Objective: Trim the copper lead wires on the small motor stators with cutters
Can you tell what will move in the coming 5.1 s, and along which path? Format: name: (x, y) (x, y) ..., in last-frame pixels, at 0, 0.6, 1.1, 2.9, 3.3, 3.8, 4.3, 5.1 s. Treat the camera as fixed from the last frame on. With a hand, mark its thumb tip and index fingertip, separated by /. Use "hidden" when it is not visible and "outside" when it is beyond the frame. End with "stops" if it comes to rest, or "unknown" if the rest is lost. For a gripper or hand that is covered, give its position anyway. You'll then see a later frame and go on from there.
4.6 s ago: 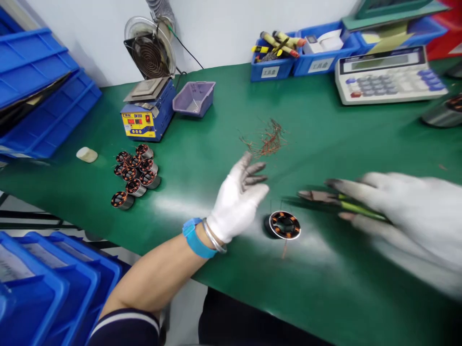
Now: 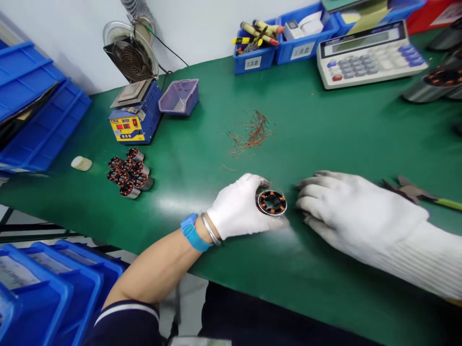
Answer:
copper-wound motor stator: (271, 203) (271, 204) (269, 206) (280, 205) (279, 205) (304, 215) (300, 224) (278, 211)
left hand: (289, 222)/(269, 194) (281, 218)/(275, 177) (275, 216)/(279, 177) (283, 209)/(280, 201) (278, 186)/(265, 178) (299, 239)/(287, 229) (291, 191)/(275, 208) (294, 232)/(279, 211)
right hand: (307, 210)/(307, 215) (285, 188)/(281, 195) (280, 188)/(280, 194) (281, 211)/(295, 222) (294, 206)/(307, 219) (332, 206)/(325, 214) (314, 205)/(322, 217) (292, 206)/(301, 215)

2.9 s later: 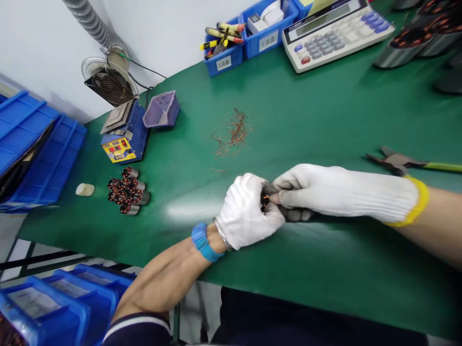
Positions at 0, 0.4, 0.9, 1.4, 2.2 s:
copper-wound motor stator: (267, 200) (264, 200) (279, 208) (281, 217) (265, 205)
left hand: (271, 203)/(267, 195) (256, 183)/(248, 175) (279, 233)/(265, 225) (255, 190)/(254, 205) (284, 224)/(267, 206)
right hand: (268, 206)/(285, 214) (277, 199)/(294, 210) (297, 197)/(303, 203) (287, 198)/(303, 206) (275, 200)/(289, 206)

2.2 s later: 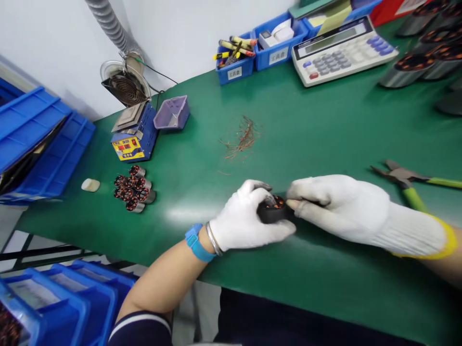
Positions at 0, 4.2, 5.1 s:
left hand: (290, 229)/(273, 210) (274, 215)/(265, 167) (280, 226)/(275, 166)
right hand: (283, 204)/(295, 212) (285, 193)/(274, 190) unknown

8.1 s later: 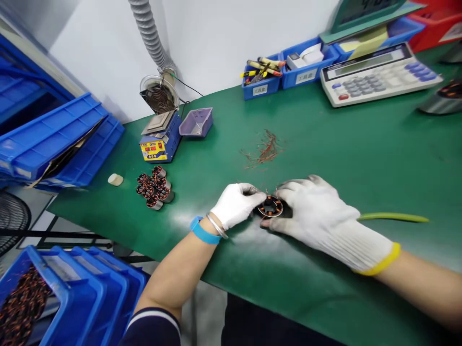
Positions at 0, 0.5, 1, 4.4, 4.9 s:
copper-wound motor stator: (270, 207) (273, 208) (271, 209) (278, 218) (278, 218)
left hand: (268, 195)/(260, 202) (279, 191)/(251, 171) (265, 185)/(255, 194) (282, 204)/(279, 176) (277, 203)/(278, 175)
right hand: (263, 217)/(276, 205) (269, 216)/(269, 200) (268, 218)/(266, 203) unknown

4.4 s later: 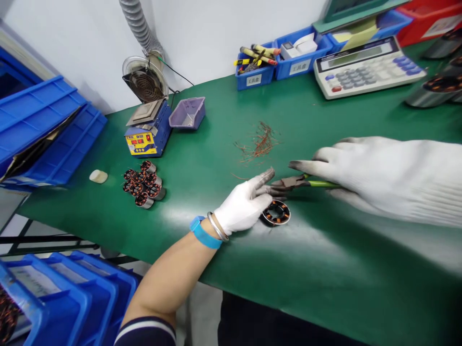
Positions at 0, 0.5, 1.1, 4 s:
copper-wound motor stator: (144, 201) (144, 201) (144, 201) (262, 223)
left hand: (281, 199)/(276, 170) (276, 198)/(275, 169) (228, 165)/(217, 146) (284, 239)/(246, 188)

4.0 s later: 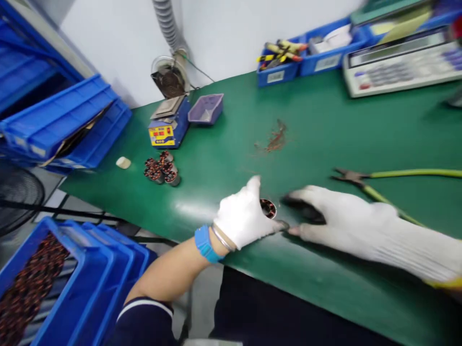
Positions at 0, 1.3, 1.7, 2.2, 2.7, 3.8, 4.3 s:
copper-wound motor stator: (266, 209) (291, 202) (290, 203) (293, 201) (289, 201) (290, 203) (290, 205)
left hand: (287, 226)/(256, 178) (302, 210)/(292, 164) (303, 215)/(288, 162) (302, 214)/(283, 159) (303, 220)/(284, 195) (291, 209)/(292, 202) (292, 207)/(291, 203)

